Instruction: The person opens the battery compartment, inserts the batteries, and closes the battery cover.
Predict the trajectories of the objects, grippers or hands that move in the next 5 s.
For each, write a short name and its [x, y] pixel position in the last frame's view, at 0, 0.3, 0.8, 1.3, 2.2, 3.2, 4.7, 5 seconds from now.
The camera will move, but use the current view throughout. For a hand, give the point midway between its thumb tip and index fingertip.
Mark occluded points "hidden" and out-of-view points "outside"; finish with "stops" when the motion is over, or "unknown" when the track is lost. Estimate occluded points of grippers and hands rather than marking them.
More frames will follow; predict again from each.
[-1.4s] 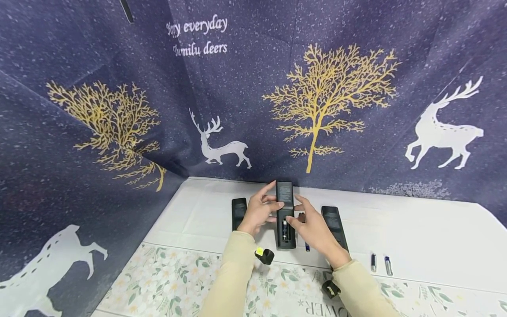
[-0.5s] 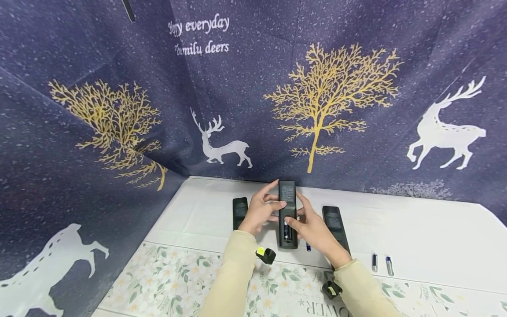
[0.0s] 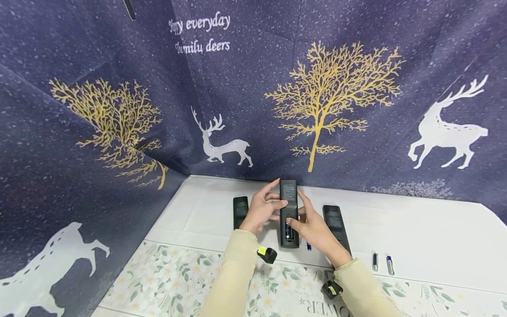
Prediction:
blue and silver battery: [309, 246] [309, 246] [309, 246] [309, 246] [309, 246] [307, 237] [303, 226] [300, 225]
right hand: [294, 204] [293, 204] [293, 205] [293, 207] [305, 237] [306, 244] [301, 223] [297, 222]

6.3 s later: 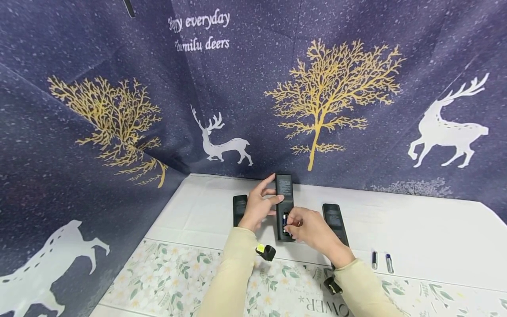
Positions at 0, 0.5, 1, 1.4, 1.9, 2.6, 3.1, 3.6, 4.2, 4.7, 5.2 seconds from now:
right hand: [287, 229] [285, 234] [291, 227] [291, 211] [289, 210] [289, 209] [289, 208] [301, 211] [304, 218] stops

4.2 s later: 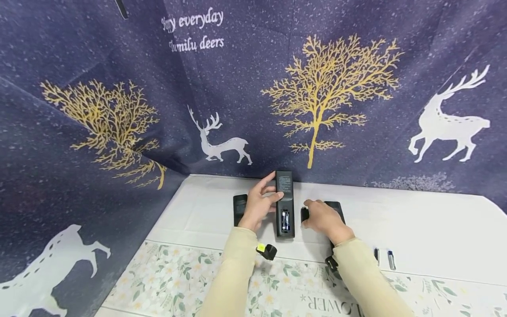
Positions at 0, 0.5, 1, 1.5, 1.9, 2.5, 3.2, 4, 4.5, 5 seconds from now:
black battery cover: [305, 216] [305, 216] [305, 218] [305, 217] [304, 211] [290, 214] [284, 217] stops
right hand: [304, 216] [304, 218] [304, 216] [305, 214] [304, 206] [290, 209] [286, 212] [286, 214] [289, 199] [288, 195]

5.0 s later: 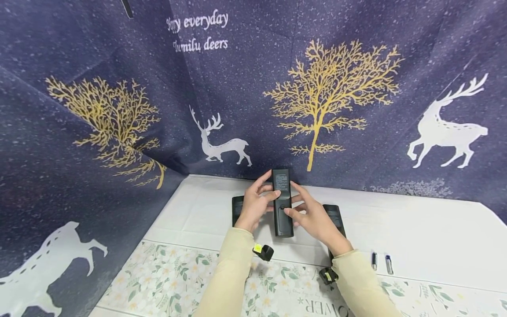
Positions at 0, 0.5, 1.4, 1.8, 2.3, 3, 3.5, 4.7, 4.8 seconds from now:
black remote with label: [283, 203] [283, 203] [283, 203] [283, 204] [284, 204] [285, 212] [287, 218] [289, 223] [289, 223]
black battery cover: [284, 220] [284, 220] [284, 220] [284, 220] [285, 220] [286, 228] [288, 234] [290, 238] [290, 238]
left hand: [274, 181] [274, 180] [275, 181] [275, 181] [276, 182] [278, 190] [280, 195] [284, 204] [284, 204]
right hand: [287, 197] [287, 197] [287, 197] [288, 197] [289, 196] [291, 203] [291, 209] [291, 217] [291, 217]

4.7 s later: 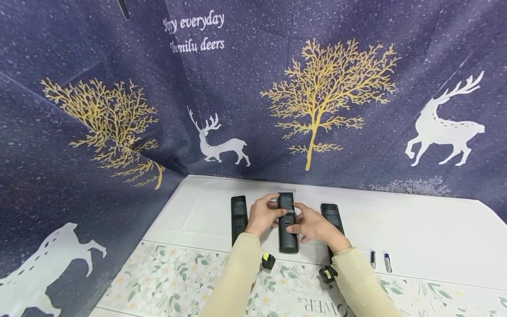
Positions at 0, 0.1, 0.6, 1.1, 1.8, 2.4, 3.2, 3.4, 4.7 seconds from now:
black remote control: [332, 219] [332, 219] [332, 219] [332, 219] [332, 219] [332, 219] [332, 219] [336, 239] [337, 238]
left hand: [282, 203] [282, 203] [282, 204] [282, 206] [282, 203] [293, 198] [314, 207] [319, 210] [330, 216]
right hand: [289, 216] [289, 217] [289, 218] [289, 220] [289, 220] [299, 219] [320, 220] [328, 221] [339, 227]

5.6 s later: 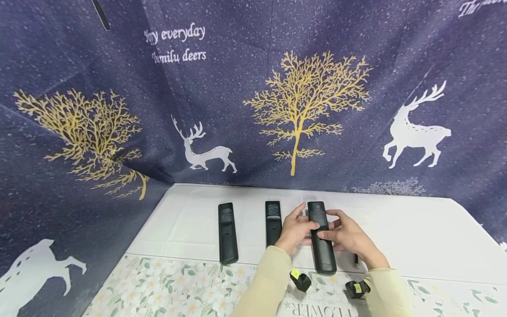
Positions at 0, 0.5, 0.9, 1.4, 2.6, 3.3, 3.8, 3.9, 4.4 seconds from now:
black remote control: [322, 237] [321, 233] [321, 232] [316, 229] stops
left hand: [312, 215] [312, 212] [311, 210] [308, 206] stops
right hand: [323, 223] [322, 219] [321, 218] [318, 230] [318, 241] [317, 242] [318, 241] [318, 240] [320, 237]

